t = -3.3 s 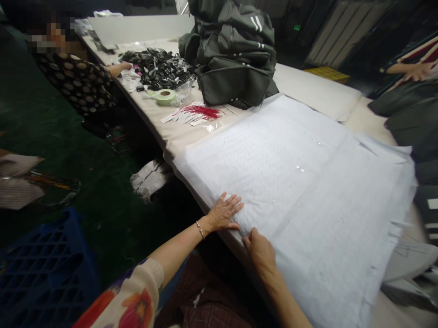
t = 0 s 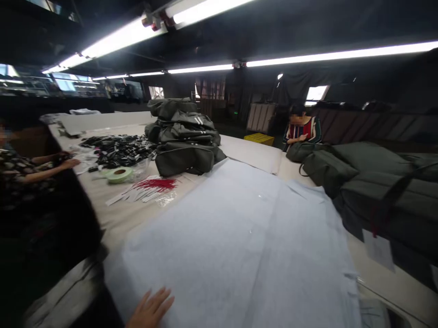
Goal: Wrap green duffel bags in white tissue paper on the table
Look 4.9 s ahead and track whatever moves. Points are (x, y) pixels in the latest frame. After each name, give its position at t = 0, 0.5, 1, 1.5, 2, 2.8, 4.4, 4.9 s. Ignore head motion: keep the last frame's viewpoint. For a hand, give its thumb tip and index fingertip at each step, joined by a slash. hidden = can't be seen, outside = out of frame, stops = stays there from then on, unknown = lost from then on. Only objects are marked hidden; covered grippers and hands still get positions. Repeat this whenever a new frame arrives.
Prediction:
green duffel bag with tag: (396, 223) (316, 213) (214, 200) (222, 202) (218, 205) (213, 203) (216, 204) (216, 204)

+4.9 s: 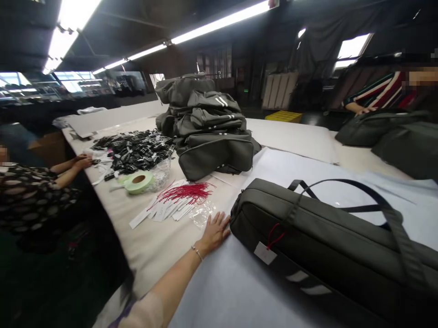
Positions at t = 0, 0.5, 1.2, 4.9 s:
green duffel bag with tag: (328, 255) (339, 262) (313, 250) (322, 249)
left hand: (231, 230)/(231, 217) (230, 210)/(233, 204) (232, 199)/(231, 192) (286, 211)/(282, 217)

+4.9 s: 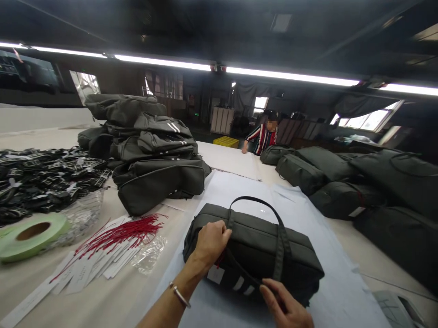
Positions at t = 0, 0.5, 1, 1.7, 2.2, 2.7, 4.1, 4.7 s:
green duffel bag with tag: (253, 253) (252, 256) (252, 254) (250, 252) (247, 247) (245, 242) (249, 251) (248, 249)
left hand: (228, 231)/(226, 238) (224, 223)/(222, 230) (234, 236)/(232, 222) (246, 227)/(249, 211) (245, 199)/(240, 202) (241, 189)/(242, 193) (236, 192)/(235, 185) (252, 218)/(248, 209)

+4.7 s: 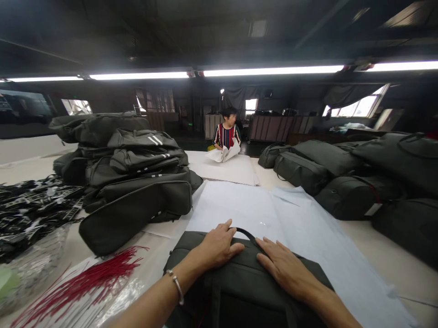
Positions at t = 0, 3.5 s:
white tissue paper sheet: (253, 214) (242, 202)
green duffel bag with tag: (246, 284) (206, 242)
left hand: (243, 246)/(239, 231) (205, 201)/(204, 202)
right hand: (258, 255)/(255, 240) (283, 202)/(289, 188)

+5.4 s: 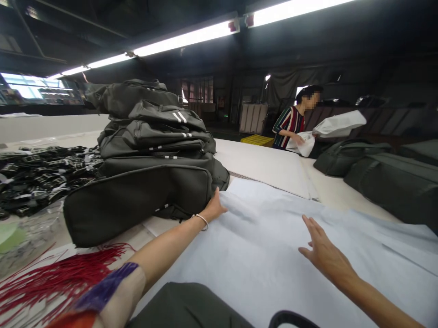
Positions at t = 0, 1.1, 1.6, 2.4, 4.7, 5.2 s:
white tissue paper sheet: (274, 255) (325, 300) hidden hidden hidden hidden
left hand: (229, 206)/(222, 191) (123, 191)/(127, 190) outside outside/(56, 244) unknown

